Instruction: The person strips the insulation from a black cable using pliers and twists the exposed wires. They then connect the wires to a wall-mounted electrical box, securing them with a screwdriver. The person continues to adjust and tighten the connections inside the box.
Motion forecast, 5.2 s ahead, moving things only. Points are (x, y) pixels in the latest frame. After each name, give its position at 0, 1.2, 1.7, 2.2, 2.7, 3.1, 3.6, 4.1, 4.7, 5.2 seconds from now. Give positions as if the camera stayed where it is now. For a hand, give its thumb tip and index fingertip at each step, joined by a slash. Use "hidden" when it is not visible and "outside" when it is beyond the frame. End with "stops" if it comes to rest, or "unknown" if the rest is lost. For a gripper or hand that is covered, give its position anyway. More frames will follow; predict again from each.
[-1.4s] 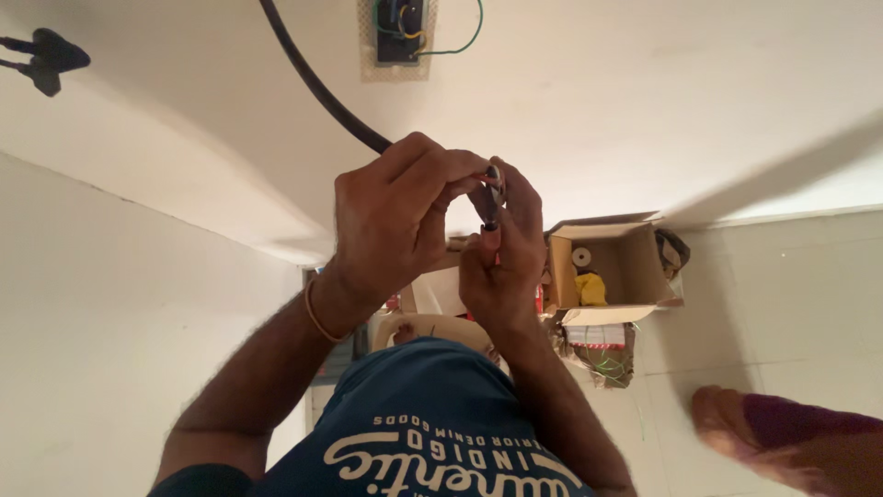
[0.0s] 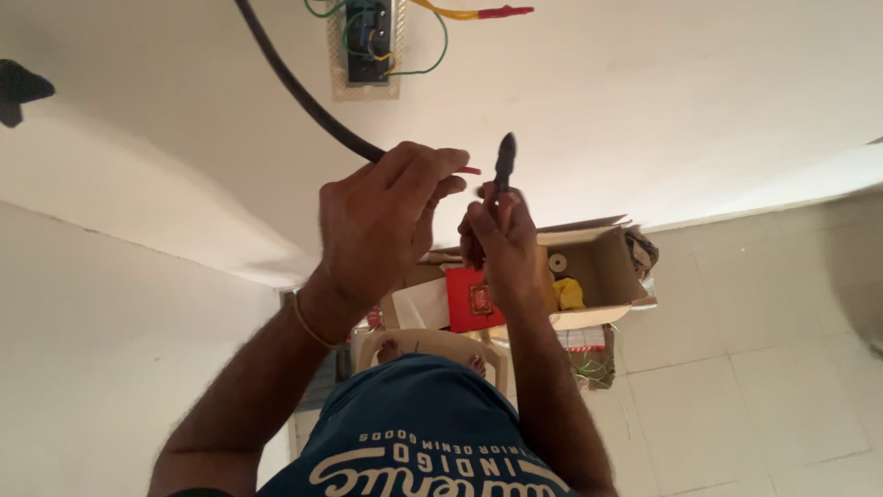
red-handled cutting pliers: (501, 186) (846, 352) (563, 310) (462, 355) (483, 384) (489, 397) (483, 397) (466, 304) (447, 132) (481, 102)
thick black cable: (338, 131) hidden hidden hidden hidden hidden hidden (143, 158) (213, 6) (281, 24)
small yellow hand tool: hidden hidden (426, 334) (437, 350) (430, 360) (427, 365) (459, 343) hidden hidden hidden
left hand: (461, 177)/(464, 157) (405, 221)/(413, 217) (426, 265)/(430, 264) (445, 331)/(448, 340) (426, 367)/(426, 361) (438, 353)/(432, 358) (490, 361)/(493, 366) (451, 277)/(446, 276) (285, 74)/(271, 71) (355, 103)/(369, 60)
right hand: (480, 207)/(482, 198) (881, 383)/(833, 330) (530, 315)/(529, 319) (447, 358)/(453, 363) (478, 382)/(487, 382) (484, 395)/(492, 394) (477, 392)/(485, 396) (456, 331)/(455, 312) (408, 180)/(410, 137) (404, 110)/(406, 89)

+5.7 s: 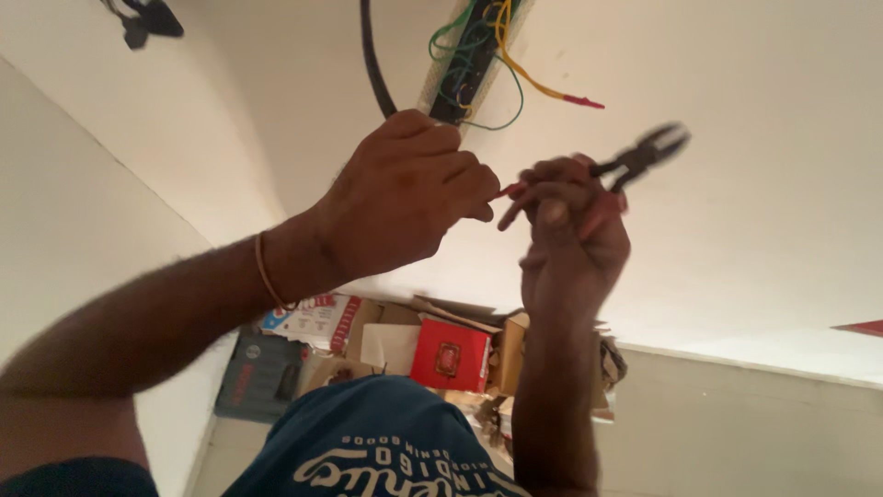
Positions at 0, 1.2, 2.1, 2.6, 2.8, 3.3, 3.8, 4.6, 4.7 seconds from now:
red-handled cutting pliers: (610, 179) (504, 255) (518, 216) (514, 265) (539, 220) (516, 236) (520, 238) (605, 212) (592, 203)
thick black cable: (374, 72) (381, 81) (397, 60) (415, 75) (428, 79) (404, 53) (434, 56) (417, 64) (417, 69)
left hand: (486, 208)/(477, 203) (473, 213)/(480, 200) (460, 210)/(462, 214) (485, 210)/(487, 211) (487, 238)/(486, 244) (486, 214)/(457, 205) (506, 193)/(483, 195) (504, 226)/(466, 197) (502, 218)/(474, 196)
right hand: (538, 211)/(539, 201) (488, 292)/(490, 287) (519, 219)/(504, 191) (501, 287)/(501, 278) (512, 197)/(533, 200) (485, 285)/(490, 270) (456, 298)/(489, 261) (543, 227)/(550, 205) (535, 217)/(539, 199)

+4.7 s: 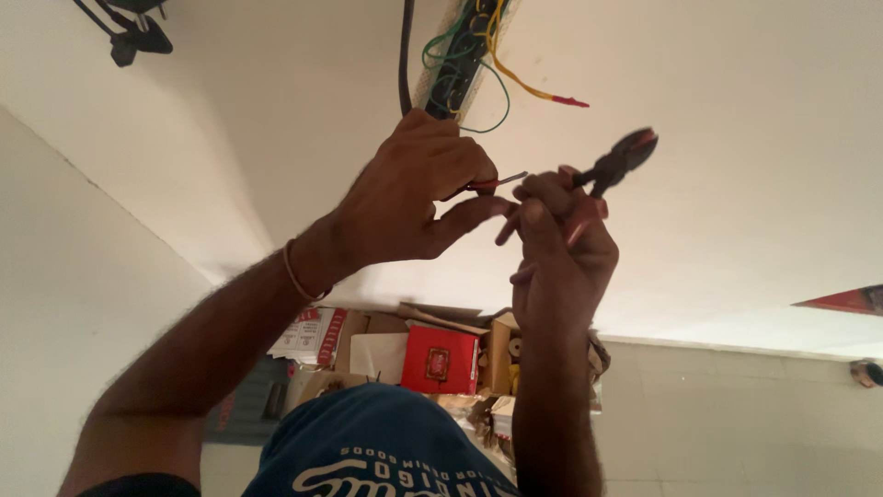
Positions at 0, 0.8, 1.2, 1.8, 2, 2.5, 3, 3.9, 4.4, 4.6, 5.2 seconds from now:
red-handled cutting pliers: (588, 193) (587, 206) (589, 221) (599, 225) (598, 225) (598, 224) (595, 223) (587, 206) (582, 152) (562, 137) (570, 206)
thick black cable: (403, 75) (413, 106) (417, 125) (429, 118) (435, 117) (439, 113) (440, 117) (435, 114) (439, 71) (432, 58) (370, 53)
left hand: (506, 212)/(478, 193) (521, 216)/(518, 200) (522, 219)/(517, 218) (529, 227)/(525, 219) (529, 228)/(526, 219) (532, 230)/(527, 224) (529, 235)/(530, 221) (511, 235)/(516, 222) (461, 193)/(478, 173) (443, 185)/(460, 164) (490, 171)/(496, 165)
right hand: (535, 210)/(537, 193) (545, 219)/(546, 212) (543, 230)/(542, 223) (548, 238)/(547, 232) (551, 237)/(547, 230) (555, 238)/(546, 226) (551, 240)/(545, 233) (542, 231)/(533, 218) (510, 190)/(506, 178) (497, 180)/(493, 170) (524, 172)/(531, 184)

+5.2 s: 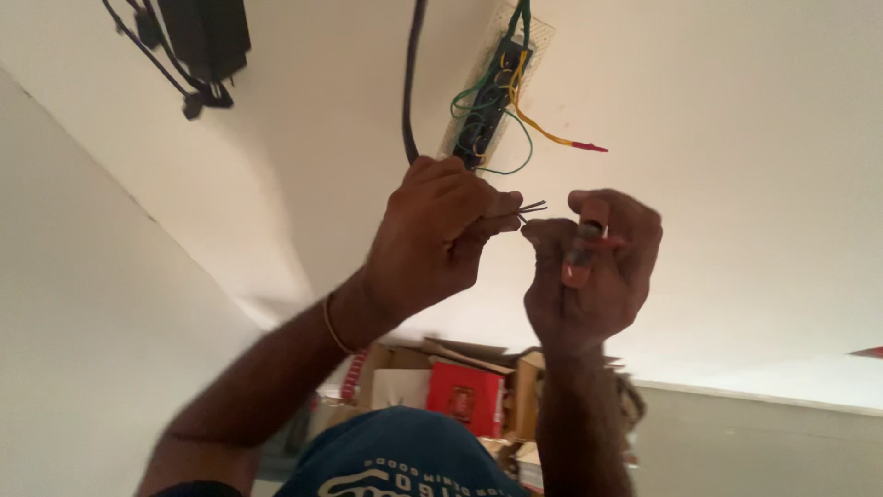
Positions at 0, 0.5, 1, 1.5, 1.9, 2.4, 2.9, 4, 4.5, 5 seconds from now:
red-handled cutting pliers: (582, 248) (564, 174) (566, 229) (581, 244) (583, 219) (577, 216) (577, 224) (601, 224) (574, 209) (518, 168)
thick black cable: (407, 116) (397, 127) (408, 129) (402, 138) (415, 132) (409, 149) (418, 122) (417, 146) (367, 123) (353, 88)
left hand: (509, 215)/(514, 211) (495, 238)/(472, 229) (493, 240)/(474, 237) (504, 232)/(510, 212) (506, 245)/(510, 225) (500, 240)/(501, 220) (505, 240)/(510, 224) (519, 241)/(532, 221) (476, 226)/(469, 181) (440, 191)/(434, 153)
right hand: (540, 217)/(546, 228) (517, 221)/(521, 199) (513, 239)/(519, 226) (521, 236)/(531, 226) (526, 230)/(541, 234) (526, 241)/(530, 231) (522, 234)/(530, 230) (543, 236)/(554, 231) (546, 212)/(581, 163) (491, 146)/(511, 139)

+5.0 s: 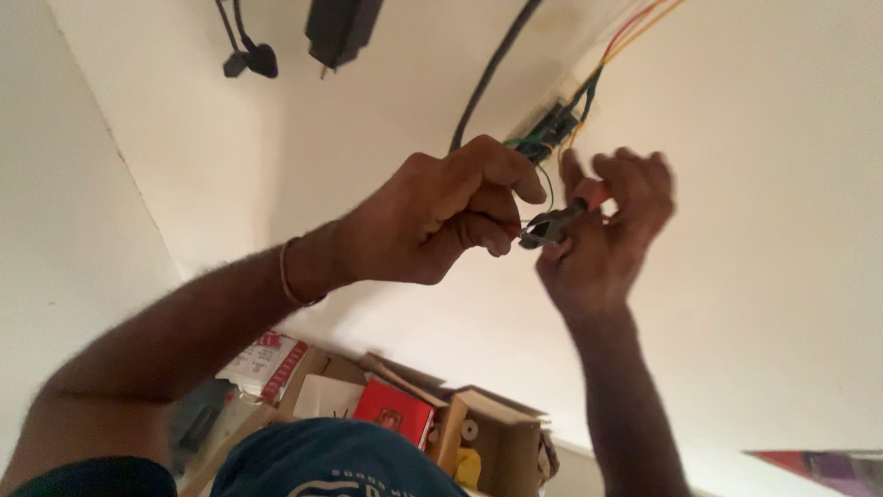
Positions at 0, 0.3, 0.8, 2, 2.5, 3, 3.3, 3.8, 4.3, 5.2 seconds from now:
red-handled cutting pliers: (573, 218) (538, 196) (524, 185) (520, 212) (538, 203) (531, 204) (537, 218) (537, 222) (522, 232) (555, 301)
thick black cable: (473, 102) (519, 49) (521, 33) (491, 85) (489, 88) (473, 103) (487, 108) (477, 116) (454, 102) (443, 178)
left hand: (515, 220)/(531, 185) (506, 195)/(520, 168) (495, 188)/(530, 172) (499, 227)/(530, 209) (506, 221)/(531, 219) (501, 221)/(540, 177) (506, 236)/(540, 198) (517, 227)/(551, 204) (517, 230)/(532, 221) (499, 276)/(501, 273)
right hand: (555, 191)/(573, 190) (496, 173)/(520, 154) (478, 170)/(515, 131) (460, 229)/(508, 148) (480, 214)/(520, 149) (479, 186)/(503, 147) (487, 248)/(499, 153) (487, 201)/(494, 174) (481, 235)/(493, 212) (520, 296)/(521, 293)

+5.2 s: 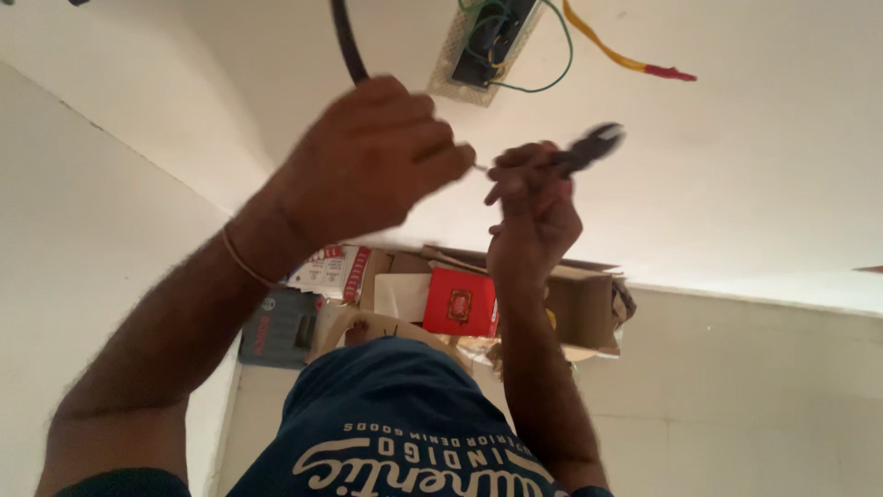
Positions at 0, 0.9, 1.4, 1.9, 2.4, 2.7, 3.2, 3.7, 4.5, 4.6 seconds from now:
red-handled cutting pliers: (555, 167) (523, 159) (541, 180) (541, 203) (553, 207) (553, 209) (554, 211) (555, 215) (567, 225) (559, 224)
switch panel with coloured wires: (488, 30) (485, 130) (498, 153) (501, 171) (526, 169) (529, 169) (534, 170) (532, 176) (549, 184) (539, 186)
left hand: (465, 158)/(466, 153) (433, 143)/(447, 141) (447, 165)/(468, 158) (467, 175)/(477, 159) (475, 182)/(470, 177) (478, 182)/(476, 175) (483, 183)/(486, 173) unknown
right hand: (508, 174)/(511, 169) (492, 156)/(496, 126) (519, 164)/(508, 148) (535, 168)/(522, 165) (556, 173)/(557, 145) (556, 179)/(564, 150) (559, 177)/(562, 144) (552, 185)/(572, 146) (569, 188)/(576, 160) (561, 191)/(564, 158)

